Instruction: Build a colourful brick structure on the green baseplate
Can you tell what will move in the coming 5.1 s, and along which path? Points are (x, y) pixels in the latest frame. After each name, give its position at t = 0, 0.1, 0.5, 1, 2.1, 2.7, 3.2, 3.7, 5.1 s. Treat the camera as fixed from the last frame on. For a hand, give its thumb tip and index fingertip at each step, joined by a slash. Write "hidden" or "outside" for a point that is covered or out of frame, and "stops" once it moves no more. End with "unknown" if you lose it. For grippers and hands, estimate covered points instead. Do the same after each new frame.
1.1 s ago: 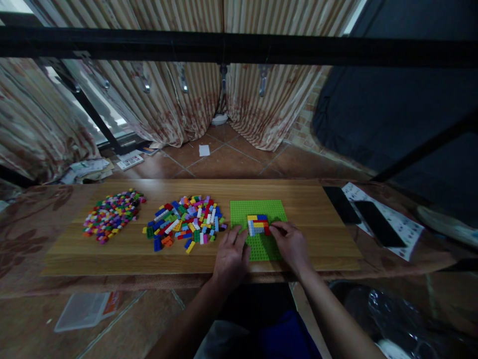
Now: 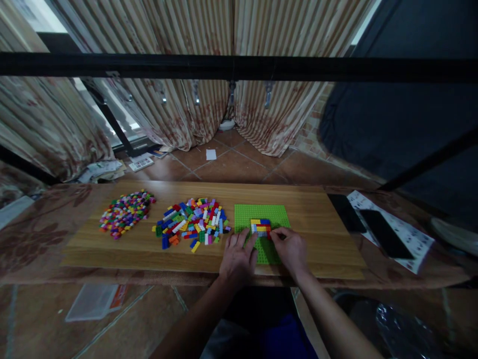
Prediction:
thin white brick: (210, 239) (210, 239) (210, 239) (210, 239) (210, 239) (210, 239) (210, 239) (208, 242) (208, 261)
left hand: (255, 252)/(258, 235) (256, 252)/(257, 235) (256, 252)/(256, 234) (255, 252)/(256, 236) (263, 257)/(258, 237) (235, 290)/(235, 265) (196, 274)/(195, 255) (194, 270)/(191, 252) (209, 264)/(209, 261)
right hand: (273, 232)/(271, 236) (275, 230)/(273, 234) (274, 210)/(270, 211) (269, 213)/(266, 207) (277, 245)/(266, 232) (241, 255)/(236, 247) (209, 246)/(206, 240) (207, 246)/(205, 240) (214, 263)/(211, 261)

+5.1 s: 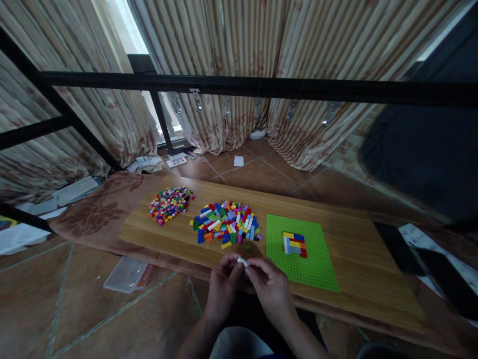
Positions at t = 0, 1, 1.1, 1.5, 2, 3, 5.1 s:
thin white brick: (243, 262) (296, 251) (296, 251) (296, 251) (298, 252) (293, 253) (293, 253)
left hand: (247, 264)/(245, 262) (286, 249)/(286, 241) (286, 249)/(286, 241) (288, 247)/(286, 241) (292, 249)/(285, 240) (293, 246)/(283, 236) (341, 250)/(316, 222)
right hand: (250, 266)/(245, 263) (305, 256)/(299, 250) (305, 255)/(299, 250) (305, 254)/(300, 250) (310, 253)/(306, 247) (318, 245)/(314, 244) unknown

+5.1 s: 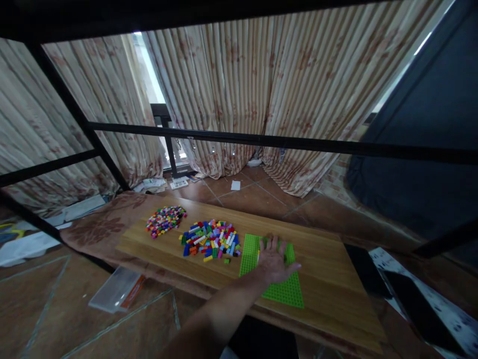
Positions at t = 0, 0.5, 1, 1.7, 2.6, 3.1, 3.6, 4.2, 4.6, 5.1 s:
left hand: (303, 265)/(287, 241) outside/(272, 328) (247, 288)/(252, 267) (253, 282)/(255, 255) (258, 268)/(264, 238) (255, 266)/(261, 237) (255, 260)/(260, 237) (228, 232)/(230, 227) (229, 230)/(229, 231) (239, 225)/(240, 229)

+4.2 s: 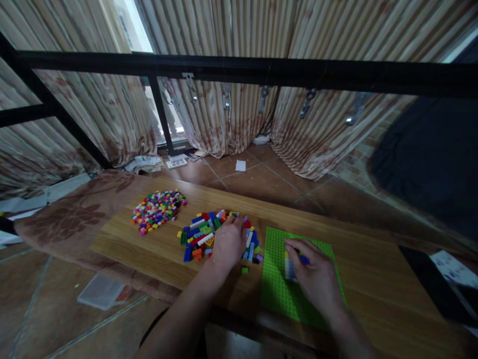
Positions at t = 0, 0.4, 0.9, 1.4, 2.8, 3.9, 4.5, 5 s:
long red brick: hidden hidden (265, 234) (280, 245) hidden hidden (235, 251) (235, 251)
white brick: hidden hidden (274, 236) (287, 244) (289, 246) (249, 249) hidden hidden
left hand: (243, 228)/(245, 221) (244, 226)/(243, 226) (264, 223)/(263, 227) (283, 236)/(280, 235) (290, 256)/(290, 263) (235, 238)/(234, 239) (196, 216)/(202, 212) (212, 226)/(218, 215)
right hand: (287, 249)/(281, 244) (305, 245)/(298, 241) (316, 241)/(309, 236) (290, 249)/(283, 243) (289, 247)/(286, 248) (249, 260)/(245, 246) (259, 261)/(254, 251) (260, 264)/(252, 256)

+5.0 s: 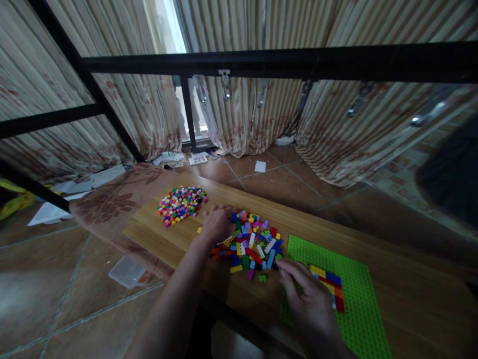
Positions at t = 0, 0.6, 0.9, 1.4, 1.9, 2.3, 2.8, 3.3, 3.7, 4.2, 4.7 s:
dark green brick: hidden (243, 224) (237, 221) (235, 215) (297, 251) (328, 265) (375, 272) (363, 277) (357, 276) (347, 277) (340, 275)
dark blue brick: hidden (235, 218) (232, 218) (230, 213) (289, 248) (314, 267) (308, 256) (307, 258) (304, 257) (305, 259) (308, 259)
left hand: (232, 226)/(238, 214) (243, 228)/(240, 214) (240, 225)/(237, 219) (238, 218)/(235, 211) (299, 255)/(296, 241) (323, 261)/(319, 263) (318, 263)/(314, 256) (314, 255)/(316, 258) (312, 265)/(317, 259) (309, 264)/(322, 263) (312, 265)/(323, 257)
right hand: (283, 273)/(274, 264) (275, 281)/(261, 274) (276, 282)/(260, 276) (277, 281)/(263, 275) (290, 273)/(302, 248) (322, 268)/(320, 257) (375, 273)/(367, 260) (363, 281)/(360, 261) (356, 280)/(346, 269) (351, 282)/(339, 270) (349, 281)/(336, 269)

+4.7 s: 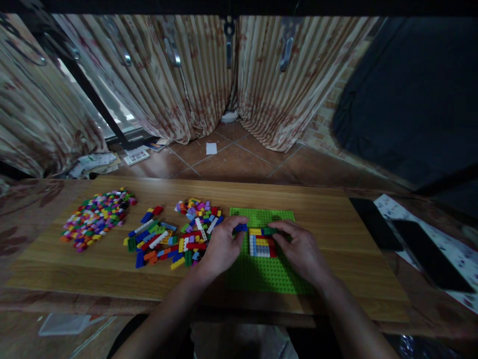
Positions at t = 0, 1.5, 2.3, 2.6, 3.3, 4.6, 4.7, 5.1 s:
dark blue brick: (241, 228) (256, 230) stops
left hand: (245, 232)/(252, 222) (247, 229)/(254, 213) (249, 226)/(256, 219) (252, 226)/(257, 218) (253, 227)/(257, 219) (249, 223)/(258, 222) (249, 221)/(257, 220) (261, 227)/(261, 232)
right hand: (276, 234)/(266, 228) (275, 234)/(267, 227) (276, 229)/(269, 226) (270, 230)/(265, 228) (269, 229)/(265, 230) (283, 222)/(275, 221) (284, 223)/(276, 223) (273, 229)/(269, 230)

